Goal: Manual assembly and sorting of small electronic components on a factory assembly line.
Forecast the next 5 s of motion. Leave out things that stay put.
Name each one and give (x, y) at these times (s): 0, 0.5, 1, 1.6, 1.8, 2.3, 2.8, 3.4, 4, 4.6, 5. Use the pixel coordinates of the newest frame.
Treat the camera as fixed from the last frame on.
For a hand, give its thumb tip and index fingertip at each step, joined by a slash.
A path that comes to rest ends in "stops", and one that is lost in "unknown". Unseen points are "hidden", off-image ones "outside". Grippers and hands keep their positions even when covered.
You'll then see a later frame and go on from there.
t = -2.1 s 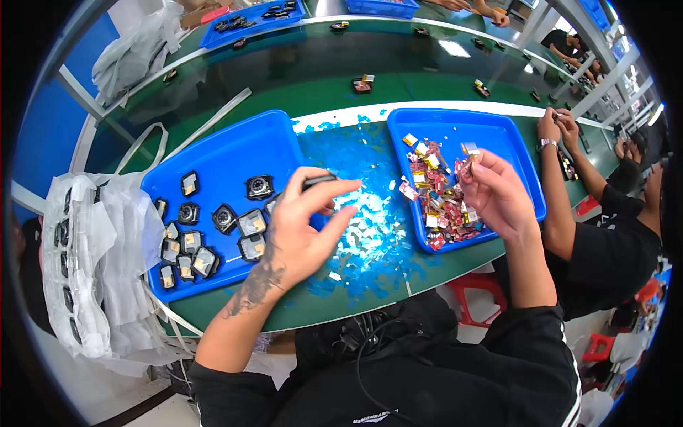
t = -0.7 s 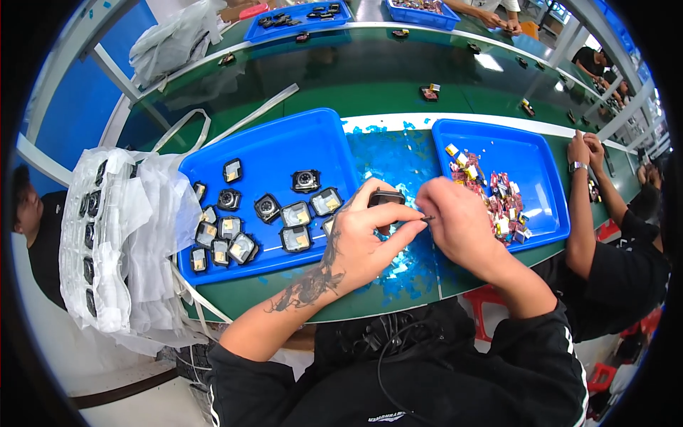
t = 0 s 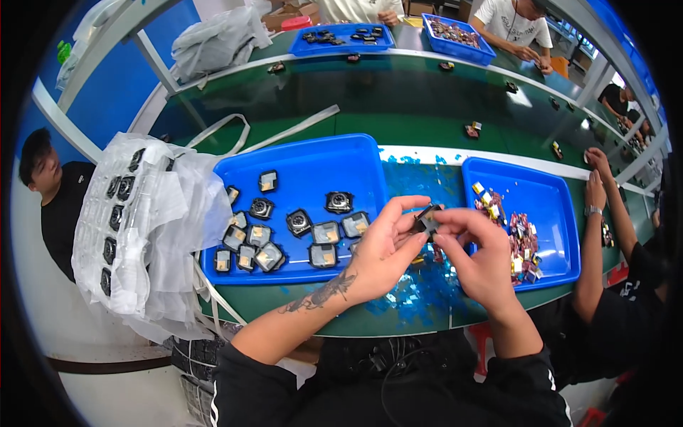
black square camera housing: (426, 219) (445, 222) (455, 226) (439, 237) (444, 238) (444, 243) (444, 234) (445, 158) (457, 142) stops
red circuit board with battery: (435, 241) (442, 247) (448, 256) (454, 247) (456, 249) (456, 249) (445, 244) (442, 167) (452, 137) stops
black square camera housing: (338, 202) (338, 202) (338, 202) (338, 202) (338, 202) (338, 202) (338, 202) (358, 194) (378, 186) (397, 210) (426, 229)
red circuit board with battery: hidden hidden hidden hidden hidden hidden hidden hidden hidden (497, 246) (446, 263)
left hand: (422, 238)/(425, 195) (427, 244)/(435, 206) (425, 238)/(434, 199) (422, 249)/(440, 236) (426, 256)/(442, 239) (433, 263)/(437, 253) (433, 258)/(442, 232) (369, 205)/(370, 172) (367, 181)/(381, 180) (396, 206)/(404, 190) (445, 268)/(446, 251)
right hand: (440, 237)/(438, 221) (440, 237)/(441, 227) (431, 261)/(461, 243) (457, 247)/(459, 238) (456, 245)/(455, 242) (450, 256)/(453, 244) (445, 249)/(461, 236) (448, 167)/(452, 141) (457, 125)/(463, 123) (496, 245)/(500, 239) (462, 248)/(467, 242)

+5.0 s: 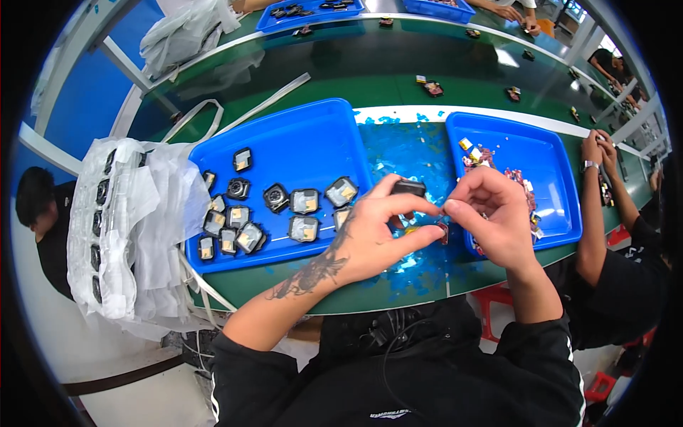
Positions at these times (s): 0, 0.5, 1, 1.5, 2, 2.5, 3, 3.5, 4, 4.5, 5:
black square camera housing: (409, 190) (396, 191) (388, 184) (385, 183) (422, 188) (418, 179) (423, 182) (429, 189) (413, 178) (420, 192) (430, 211)
red circuit board with battery: (435, 226) (395, 215) (410, 193) (452, 203) (429, 216) (410, 209) (414, 212) (419, 222) (428, 198) (434, 211) (441, 221)
left hand: (434, 232)/(434, 213) (420, 219)/(418, 211) (416, 207)/(415, 204) (400, 199)/(406, 172) (415, 214)/(418, 172) (410, 199)/(418, 172) (414, 204)/(423, 176) (414, 208)/(424, 182) (398, 185)/(409, 159) (416, 217)/(430, 194) (422, 230)/(433, 214)
right hand: (451, 208)/(456, 202) (429, 199)/(433, 193) (443, 209)/(441, 203) (468, 196)/(464, 188) (428, 199)/(420, 191) (427, 200)/(427, 190) (430, 200)/(431, 193) (431, 201)/(451, 193) (430, 217)/(440, 198) (444, 230)/(443, 207) (447, 219)/(457, 216)

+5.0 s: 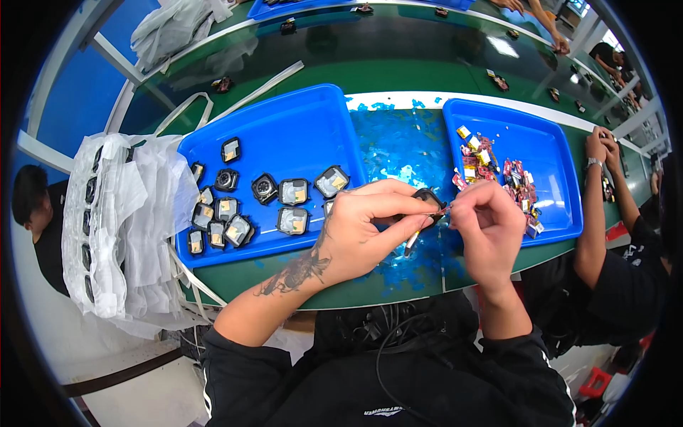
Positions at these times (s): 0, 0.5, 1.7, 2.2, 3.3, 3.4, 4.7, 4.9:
black square camera housing: (425, 204) (424, 203) (409, 182) (407, 65) (436, 65) stops
red circuit board with battery: (435, 216) (431, 211) (397, 200) (400, 64) (431, 64) stops
black square camera housing: (332, 181) (332, 181) (332, 181) (337, 179) (365, 156) (364, 156) (402, 188) (395, 182)
red circuit board with battery: hidden hidden hidden hidden (497, 150) (495, 142) (430, 204) (421, 195)
left hand: (418, 223)/(429, 205) (422, 219)/(427, 208) (414, 211)/(406, 157) (336, 184)/(325, 165) (373, 162)/(380, 136) (373, 164)/(381, 138) (422, 220)/(420, 210) (414, 207)/(416, 202)
right hand: (445, 211)/(455, 209) (448, 207)/(446, 206) (426, 198)/(445, 173) (405, 76)/(416, 62) (503, 168)/(504, 159) (507, 161)/(509, 154) (428, 198)/(433, 195) (428, 192)/(434, 188)

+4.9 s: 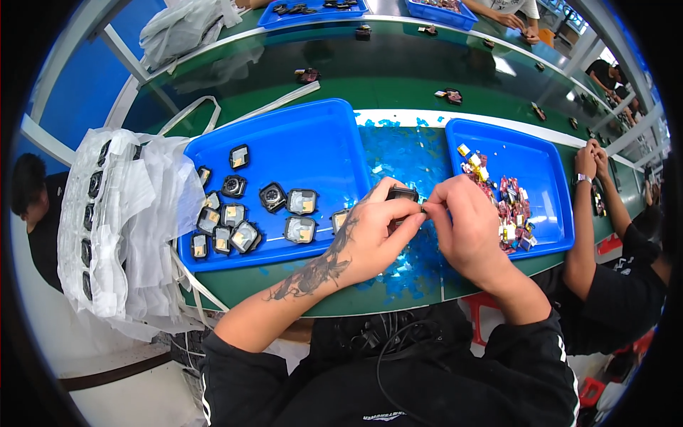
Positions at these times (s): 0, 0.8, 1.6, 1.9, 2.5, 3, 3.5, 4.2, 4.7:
black square camera housing: (401, 196) (384, 179) (413, 213) (416, 215) (412, 203) (410, 201) (394, 191) (399, 194) (420, 196)
red circuit board with battery: (423, 209) (423, 261) (437, 238) (434, 235) (422, 247) (419, 240) (416, 220) (420, 224) (423, 217)
left hand: (416, 220)/(418, 215) (389, 184)/(387, 148) (430, 252)/(426, 235) (426, 242)/(421, 239) (432, 235)/(427, 235) (427, 221)/(431, 222) (422, 213)/(422, 212) (421, 214)/(424, 214) (413, 212)/(419, 171)
right hand: (430, 206)/(437, 203) (463, 249)/(459, 235) (447, 244)/(452, 237) (451, 240)/(449, 229) (453, 222)/(450, 213) (442, 222)/(444, 211) (448, 214)/(447, 199) (442, 216)/(441, 196) (436, 205)/(431, 192)

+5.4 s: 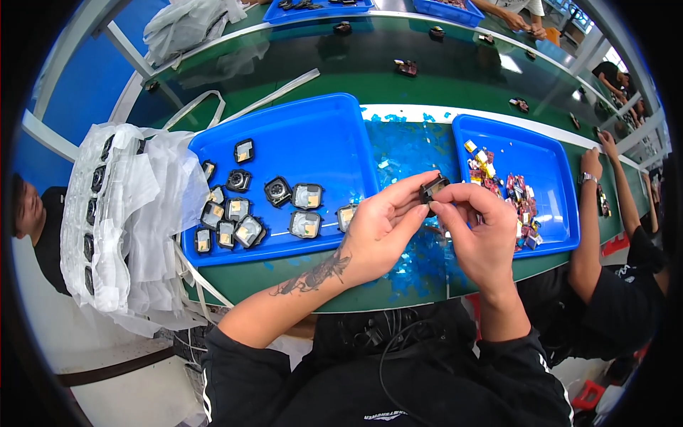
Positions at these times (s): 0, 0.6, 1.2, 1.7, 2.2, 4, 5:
black square camera housing: (433, 189) (443, 199) (442, 197) (437, 216) (445, 204) (417, 86) (462, 85)
red circuit board with battery: (441, 224) (440, 230) (447, 228) (454, 228) (445, 216) (417, 87) (463, 86)
left hand: (423, 211)/(431, 173) (425, 217)/(437, 178) (420, 228)/(441, 205) (427, 233)/(429, 228) (431, 229)/(442, 198) (413, 228)/(436, 211) (311, 202)/(309, 178)
right hand: (438, 207)/(439, 198) (438, 204)/(459, 201) (449, 227)/(446, 216) (454, 228)/(458, 223) (444, 221)/(462, 202) (417, 84)/(420, 77) (518, 171)/(513, 164)

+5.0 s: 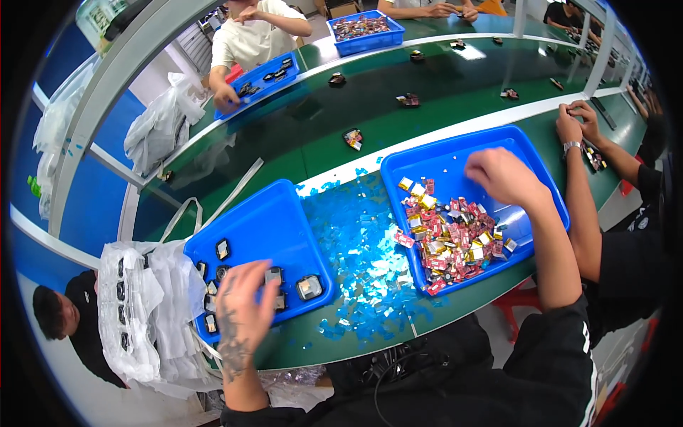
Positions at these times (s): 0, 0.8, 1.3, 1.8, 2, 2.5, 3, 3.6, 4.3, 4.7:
black square camera housing: hidden hidden hidden hidden hidden (244, 265) (254, 239) (346, 248) (335, 251) (342, 254)
red circuit board with battery: hidden hidden hidden hidden hidden hidden (428, 242) (377, 272) (363, 268) (363, 268)
left hand: (273, 284)/(265, 266) (229, 274)/(221, 262) (232, 299)/(223, 290) (241, 304)/(238, 301) (228, 279)/(221, 275) (250, 271)/(243, 255) (258, 234)/(256, 225) (369, 276)/(371, 259) (355, 261)/(356, 256) (359, 269)/(371, 258)
right hand: (472, 181)/(466, 175) (440, 210)/(424, 184) (450, 221)/(430, 194) (445, 223)/(428, 194) (436, 223)/(421, 195) (436, 227)/(429, 202) (431, 253)/(435, 246) (392, 259)/(382, 256) (367, 259)/(363, 259) (372, 263)/(360, 250)

